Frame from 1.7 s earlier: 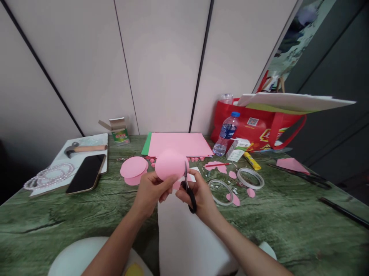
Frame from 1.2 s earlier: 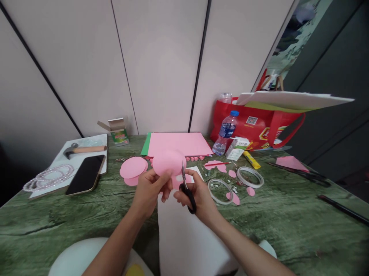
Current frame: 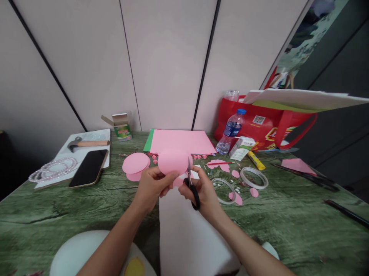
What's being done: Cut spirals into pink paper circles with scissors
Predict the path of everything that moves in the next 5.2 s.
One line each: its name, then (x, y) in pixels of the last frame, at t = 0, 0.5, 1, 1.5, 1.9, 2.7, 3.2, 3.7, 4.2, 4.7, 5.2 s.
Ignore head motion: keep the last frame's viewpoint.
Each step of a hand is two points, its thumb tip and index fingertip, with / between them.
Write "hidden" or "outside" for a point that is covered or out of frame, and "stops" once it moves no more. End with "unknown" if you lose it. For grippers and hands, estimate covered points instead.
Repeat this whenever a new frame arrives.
right hand: (178, 187)/(186, 170) (177, 187)/(185, 171) (175, 190)/(184, 170) (175, 191)/(184, 171) (175, 192)/(184, 171) (178, 189)/(184, 171) (178, 189)/(185, 172) (174, 194)/(182, 174) (176, 194)/(185, 172) (176, 191)/(184, 172) (173, 195)/(181, 175)

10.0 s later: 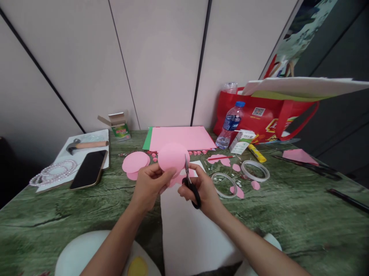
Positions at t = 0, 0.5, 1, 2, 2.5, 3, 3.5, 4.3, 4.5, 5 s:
pink paper circle: (173, 158) (168, 162) (173, 165) (172, 160) (167, 164) (171, 166) (170, 165) (170, 160) (170, 159) (170, 165)
left hand: (176, 170)/(169, 180) (177, 170)/(174, 185) (180, 174)/(174, 187) (177, 172)/(172, 182) (174, 168)/(172, 182) (181, 174)/(175, 186) (179, 173)/(173, 182) (175, 171)/(171, 179) (174, 168)/(172, 176) (178, 173)/(174, 185)

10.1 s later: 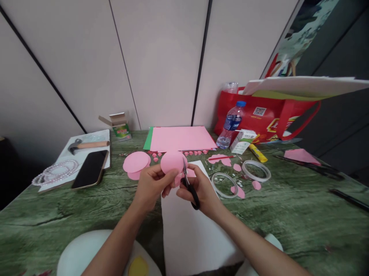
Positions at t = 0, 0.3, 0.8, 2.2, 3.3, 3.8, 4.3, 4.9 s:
left hand: (178, 171)/(175, 180) (176, 170)/(172, 180) (176, 170)/(172, 181) (176, 170)/(173, 179) (178, 172)/(175, 180) (174, 168)/(171, 178) (169, 165)/(166, 176) (177, 170)/(174, 183)

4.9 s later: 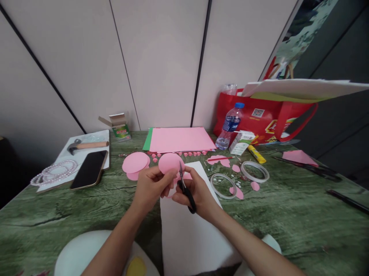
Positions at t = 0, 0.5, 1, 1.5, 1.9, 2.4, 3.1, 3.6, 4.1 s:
left hand: (177, 171)/(173, 183) (177, 172)/(171, 186) (174, 170)/(170, 184) (171, 167)/(168, 181) (174, 169)/(172, 184) (177, 173)/(171, 189) (174, 170)/(169, 185) (169, 167)/(169, 180) (179, 173)/(175, 191)

